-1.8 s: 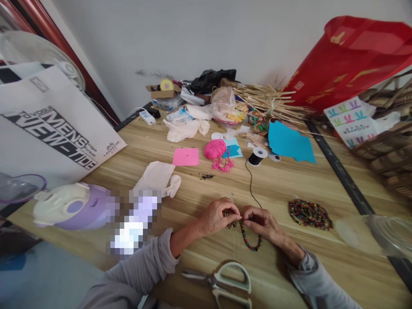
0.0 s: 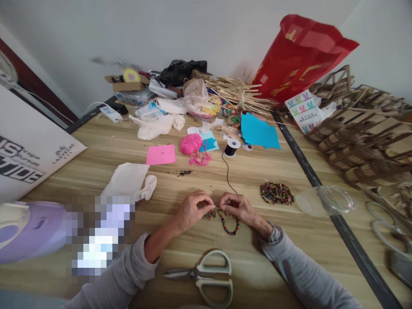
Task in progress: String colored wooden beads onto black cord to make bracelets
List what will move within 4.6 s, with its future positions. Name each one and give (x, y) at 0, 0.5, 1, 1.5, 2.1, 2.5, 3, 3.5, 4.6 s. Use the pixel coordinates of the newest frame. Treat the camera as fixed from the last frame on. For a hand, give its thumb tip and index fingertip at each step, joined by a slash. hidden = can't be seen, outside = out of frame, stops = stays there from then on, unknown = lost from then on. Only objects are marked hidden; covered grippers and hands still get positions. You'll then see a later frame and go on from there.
left hand: (215, 206)/(213, 209) (204, 215)/(205, 216) (206, 215)/(204, 218) (206, 216)/(204, 218) (206, 215)/(205, 219) (205, 214)/(204, 218) (201, 210)/(202, 213) stops

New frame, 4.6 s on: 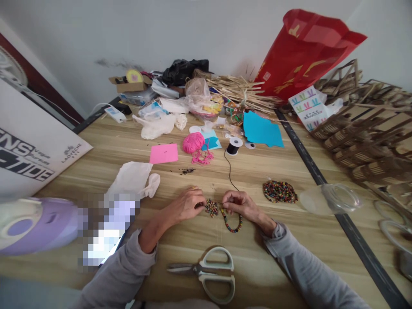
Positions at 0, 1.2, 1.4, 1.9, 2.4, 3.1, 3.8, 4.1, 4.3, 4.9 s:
small wooden bead: hidden hidden hidden hidden (204, 200) (216, 200) stops
left hand: (203, 206)/(204, 209) (204, 200)/(207, 201) (204, 200)/(206, 202) (203, 201)/(206, 202) (203, 200)/(205, 203) (214, 201)/(216, 203) stops

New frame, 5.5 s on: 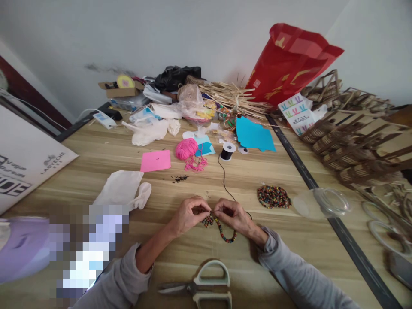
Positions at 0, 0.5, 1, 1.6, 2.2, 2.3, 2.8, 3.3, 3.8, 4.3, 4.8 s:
right hand: (214, 213)/(216, 216) (215, 212)/(217, 216) (215, 212)/(217, 215) (215, 212)/(217, 216) (214, 213)/(215, 216) (214, 214)/(215, 216) (212, 218)/(214, 215) (215, 215)/(217, 218) (217, 212)/(215, 211) (216, 214)/(216, 214) (228, 205)/(230, 207)

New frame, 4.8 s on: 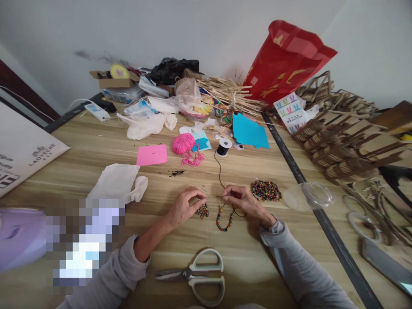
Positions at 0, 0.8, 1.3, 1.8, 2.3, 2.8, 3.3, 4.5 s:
left hand: (206, 200)/(206, 201) (193, 201)/(195, 202) (194, 205)/(196, 206) (200, 203)/(202, 205) (200, 203)/(200, 206) (202, 201)/(203, 201) (203, 203)/(205, 203) (205, 204)/(207, 205)
right hand: (223, 198)/(225, 200) (217, 203)/(218, 202) (211, 204)/(212, 209) stops

